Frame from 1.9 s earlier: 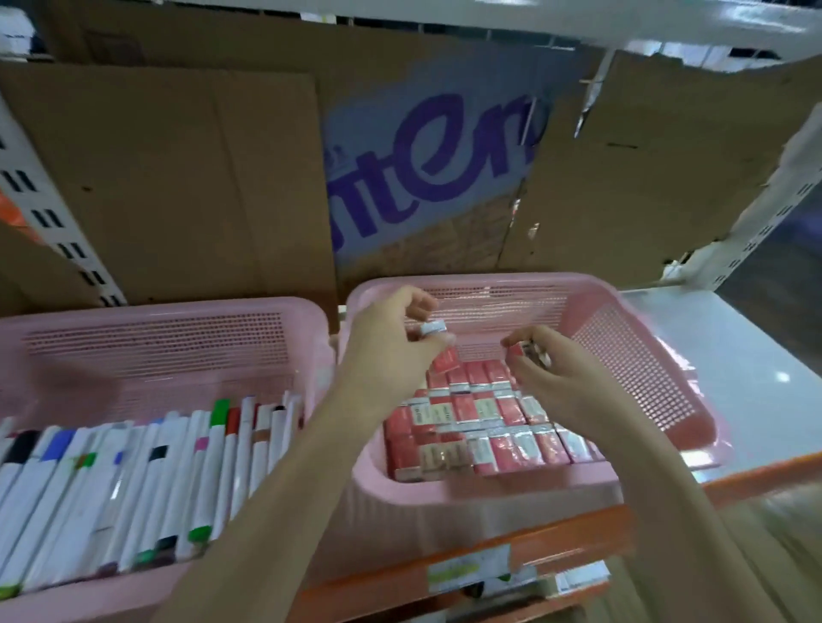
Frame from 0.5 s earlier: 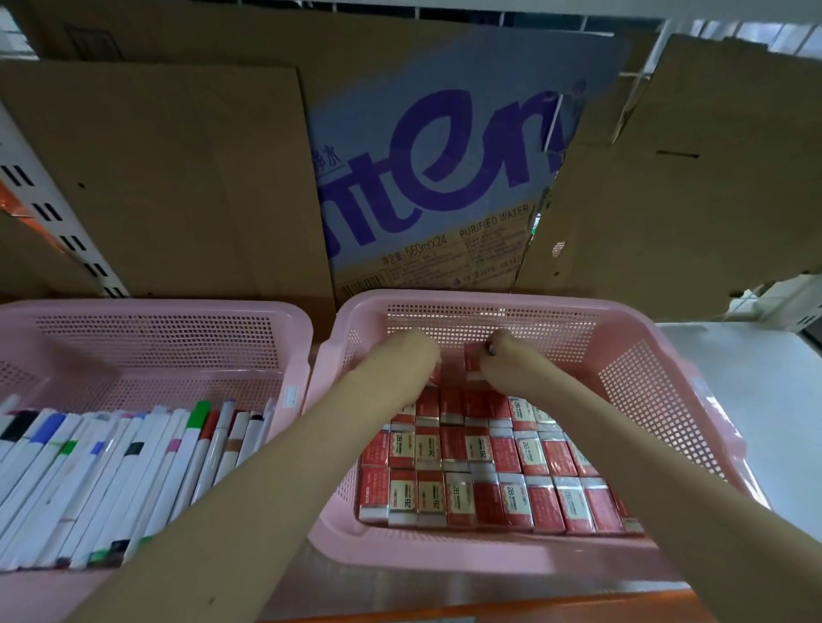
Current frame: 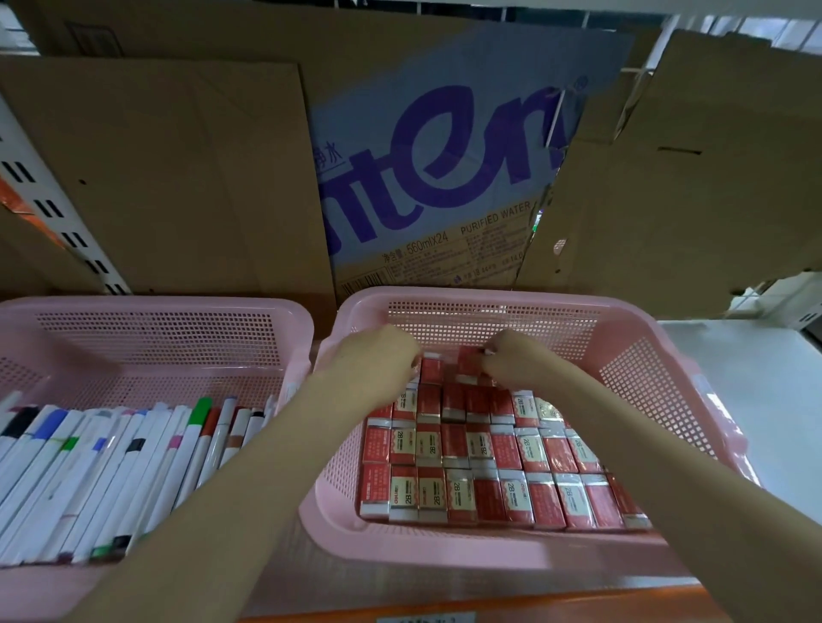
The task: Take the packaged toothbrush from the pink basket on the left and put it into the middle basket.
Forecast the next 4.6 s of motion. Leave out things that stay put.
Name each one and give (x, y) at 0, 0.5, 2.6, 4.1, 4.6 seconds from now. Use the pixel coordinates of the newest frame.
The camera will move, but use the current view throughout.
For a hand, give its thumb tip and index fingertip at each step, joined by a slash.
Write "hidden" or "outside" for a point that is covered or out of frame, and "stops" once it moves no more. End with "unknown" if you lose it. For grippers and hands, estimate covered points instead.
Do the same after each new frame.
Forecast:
left hand: (407, 369)/(408, 374) (414, 370)/(409, 377) outside outside outside
right hand: (473, 354)/(482, 370) (465, 356)/(466, 379) outside outside outside

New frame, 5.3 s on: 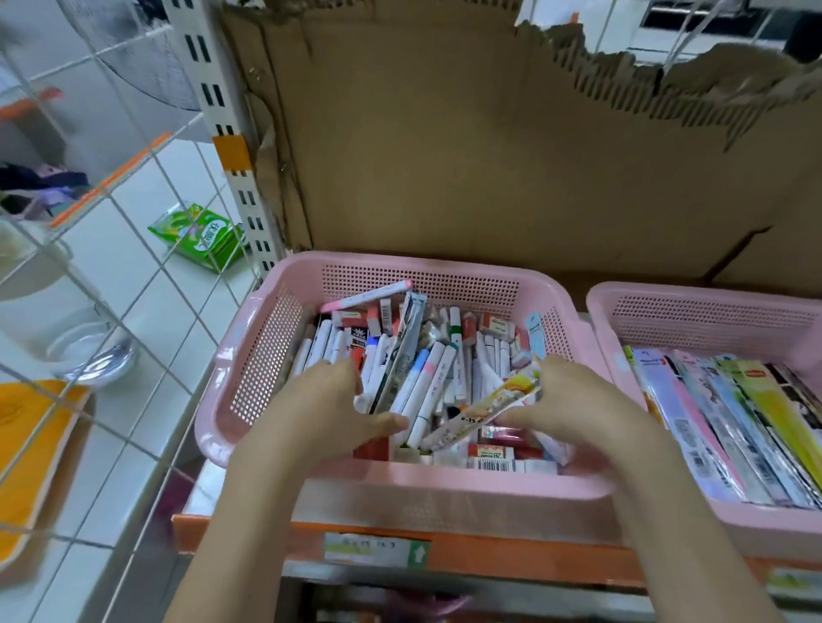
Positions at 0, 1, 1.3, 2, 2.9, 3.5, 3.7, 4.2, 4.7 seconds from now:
black and white slim package: (403, 349) (424, 335) (437, 335) (431, 337) (399, 331) (381, 333) (377, 331) (361, 322) (565, 280)
light blue slim package: (399, 337) (416, 327) (421, 324) (420, 314) (380, 293) (371, 299) (376, 290) (367, 249) (560, 183)
white marker with green band: (457, 347) (457, 347) (457, 347) (457, 347) (457, 347) (463, 321) (489, 320) (463, 340) (715, 249)
red and white eraser: hidden (476, 426) (469, 422) (470, 383) (476, 373) (483, 367) (486, 365) (492, 360) (725, 309)
yellow-topped slim package: (482, 411) (444, 364) stops
left hand: (411, 420)/(359, 385) (430, 404)/(397, 354) (432, 418)/(402, 350) (445, 391)/(383, 373) (425, 368)/(385, 319) (397, 371)/(378, 358) (390, 371)/(379, 346) (391, 352)/(378, 362) (553, 323)/(551, 310)
right hand: (496, 418)/(519, 402) (483, 429)/(500, 398) (469, 455)/(474, 415) (472, 411)/(465, 355) (487, 382)/(489, 377) (440, 356)/(484, 328) (473, 354)/(479, 362) (472, 372)/(489, 380) (664, 293)/(665, 290)

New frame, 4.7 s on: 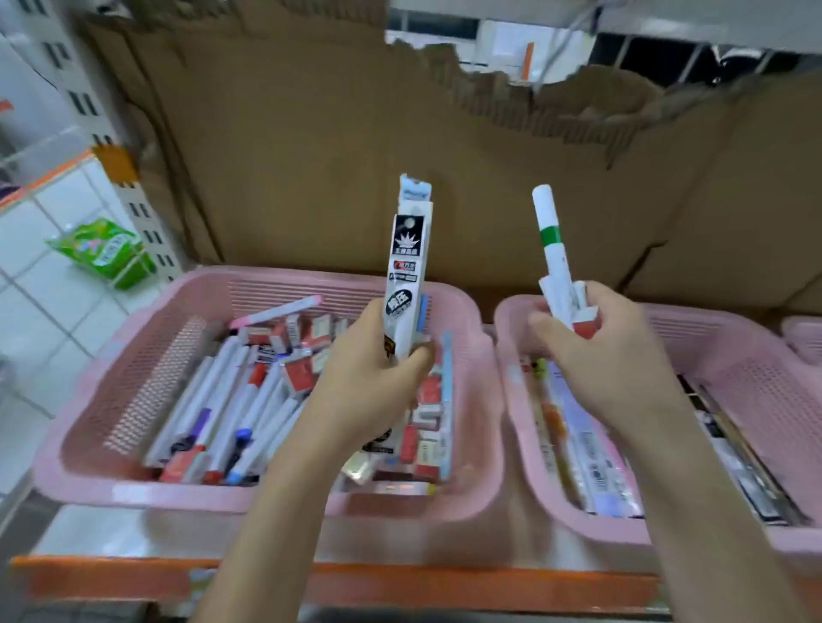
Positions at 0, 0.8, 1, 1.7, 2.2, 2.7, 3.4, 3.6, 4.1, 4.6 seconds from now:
black and white slim package: (402, 293) (762, 367) (742, 353) (642, 432) (684, 449) (684, 449) hidden hidden hidden hidden
light blue slim package: (414, 195) hidden hidden (591, 311) (678, 348) (671, 376) (617, 430) stops
white marker with green band: (556, 261) outside outside (662, 344) (717, 317) (746, 317) outside outside outside outside
white marker with black band: hidden (678, 367) (662, 359) (585, 348) (627, 370) (596, 354) (689, 328) outside outside outside
white marker with blue cap: hidden hidden hidden (602, 426) (637, 393) (602, 426) (811, 401) outside outside outside
white marker with pink end: (554, 301) hidden hidden hidden hidden hidden outside outside outside outside
red and white eraser: (586, 321) (803, 357) (780, 342) (650, 367) (704, 353) (738, 345) outside outside outside outside
left hand: (428, 338)/(424, 324) (685, 405)/(669, 360) (668, 401)/(653, 358) (609, 360)/(601, 349) (630, 406)/(622, 378) (608, 375)/(603, 360) (703, 334)/(691, 322) outside outside outside
right hand: (532, 305)/(535, 303) (734, 338)/(747, 357) (717, 324)/(726, 335) (621, 376)/(638, 378) (647, 346)/(654, 353) (691, 361)/(703, 364) outside outside outside outside

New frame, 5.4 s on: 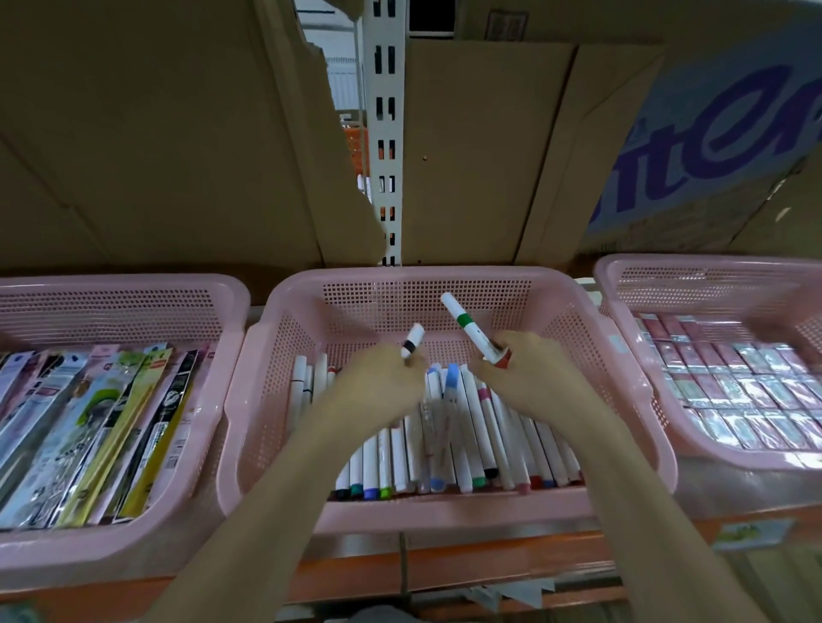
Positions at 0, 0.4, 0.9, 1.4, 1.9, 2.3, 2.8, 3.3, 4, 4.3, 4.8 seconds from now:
white marker with green band: (471, 329) (415, 343) (437, 331) (449, 291) (411, 353) (401, 357) (477, 412) (472, 422) hidden hidden hidden
white marker with black band: (410, 344) (325, 340) (370, 352) (422, 346) hidden hidden hidden (438, 414) stops
white marker with pink end: (509, 437) (467, 442) (470, 435) (513, 417) (454, 434) (447, 445) (551, 396) (491, 416) hidden hidden hidden
red and white eraser: (502, 357) (432, 362) (457, 348) (484, 324) (439, 369) (439, 393) (583, 328) (499, 341) (627, 322) outside outside
red and white eraser: hidden hidden hidden hidden hidden hidden hidden hidden (463, 371) (719, 342) (730, 370)
left hand: (417, 344)/(416, 371) (332, 335)/(343, 357) (366, 354)/(376, 373) (441, 330)/(436, 336) (367, 345)/(372, 368) (390, 309)/(403, 338) (464, 338)/(455, 320) (418, 297)/(425, 313) (455, 337)/(454, 316) (739, 296)/(743, 278) (757, 379)/(717, 357)
right hand: (471, 357)/(480, 363) (439, 370)/(450, 377) (443, 355)/(449, 358) (441, 317)/(452, 344) (409, 369)/(439, 386) (401, 389)/(427, 388) (541, 310)/(541, 305) (469, 344)/(480, 344) (591, 319)/(591, 302) (758, 333)/(774, 320) (790, 362)/(784, 354)

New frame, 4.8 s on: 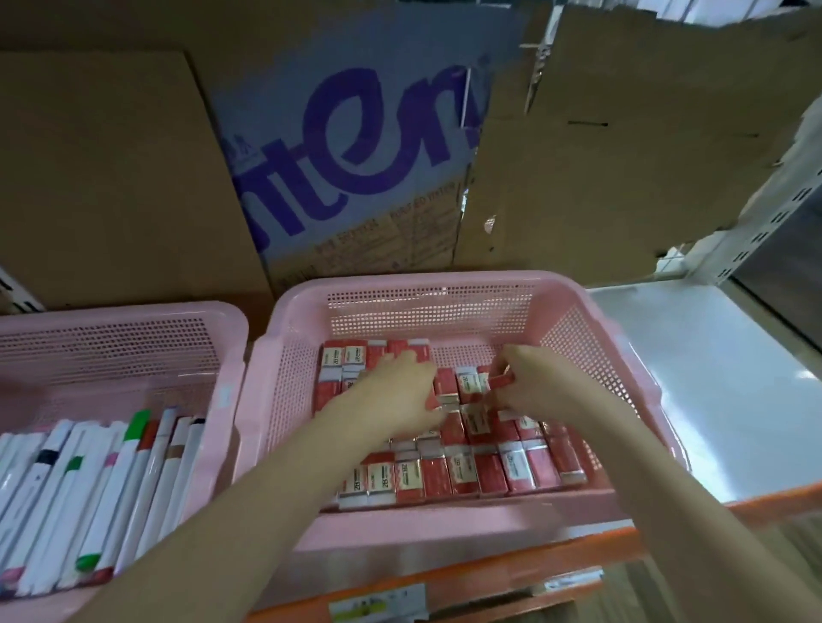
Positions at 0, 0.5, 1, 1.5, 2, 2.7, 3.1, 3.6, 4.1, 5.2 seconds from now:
red and white eraser: (501, 380) (515, 371) (481, 325) (459, 343) (358, 371) hidden hidden hidden hidden hidden
red and white eraser: (433, 401) (459, 331) (442, 349) (439, 351) (439, 351) hidden hidden hidden hidden hidden
left hand: (450, 412)/(430, 386) (454, 345)/(470, 298) (429, 365)/(422, 363) (401, 384)/(395, 379) (37, 444)/(85, 445) outside outside outside outside outside
right hand: (490, 389)/(490, 379) (497, 377)/(496, 369) (471, 330)/(476, 306) (456, 346)/(458, 339) (274, 412)/(256, 420) outside outside outside outside outside

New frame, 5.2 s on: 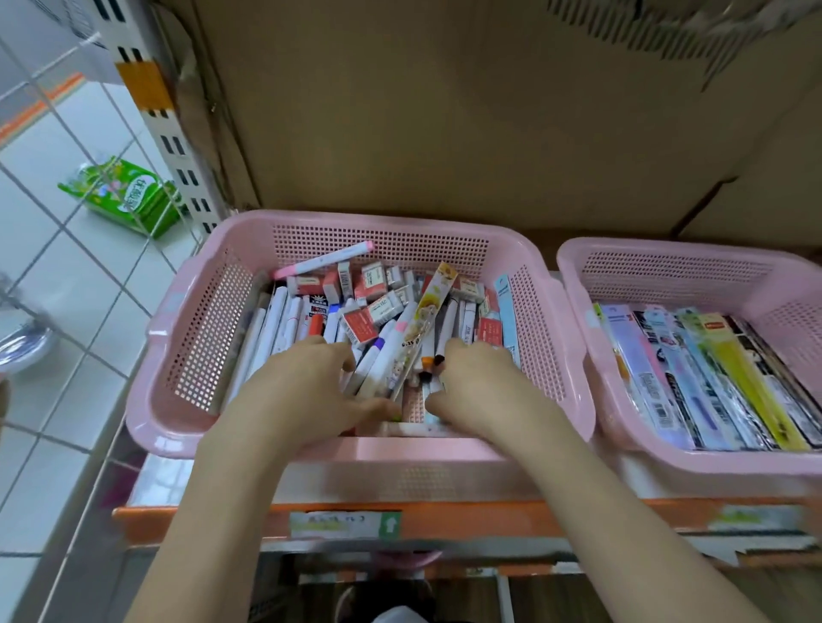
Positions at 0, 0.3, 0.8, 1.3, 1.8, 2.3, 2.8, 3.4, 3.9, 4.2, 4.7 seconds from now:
yellow-topped slim package: (421, 328) (421, 328) (421, 328) (437, 349) (438, 355) (440, 360) (453, 352) (421, 338) (392, 326) (425, 310) (680, 304)
white marker with red cap: (312, 337) (312, 337) (312, 337) (312, 337) (312, 337) hidden hidden hidden (356, 372) (373, 346) (628, 293)
white marker with gray band: hidden hidden hidden hidden hidden hidden (325, 326) (330, 330) (352, 340) (353, 316) (559, 268)
white marker with teal tip: hidden hidden hidden hidden hidden hidden hidden hidden (401, 347) (425, 327) (713, 303)
red and white eraser: hidden (452, 381) (451, 383) (470, 343) (459, 322) (447, 302) (467, 338) (460, 341) (454, 344) (450, 346) (749, 341)
red and white eraser: hidden hidden (389, 424) (368, 411) (319, 368) hidden hidden hidden hidden hidden (573, 329)
left hand: (403, 402)/(355, 361) (434, 425)/(352, 407) (395, 411)/(367, 401) (391, 389)/(367, 402) (337, 348)/(319, 340) (345, 379)/(341, 331) (326, 366)/(306, 330) (340, 389)/(308, 356) (340, 393)/(328, 360) (366, 380)/(346, 335) (605, 341)/(577, 292)
right hand: (429, 387)/(449, 361) (433, 404)/(454, 382) (440, 404)/(451, 382) (447, 358)/(462, 346) (409, 332)/(419, 299) (429, 312)/(438, 319) (432, 339)/(467, 352) (414, 364)/(435, 369) (399, 381)/(425, 390) (416, 349)/(437, 370) (676, 328)/(701, 352)

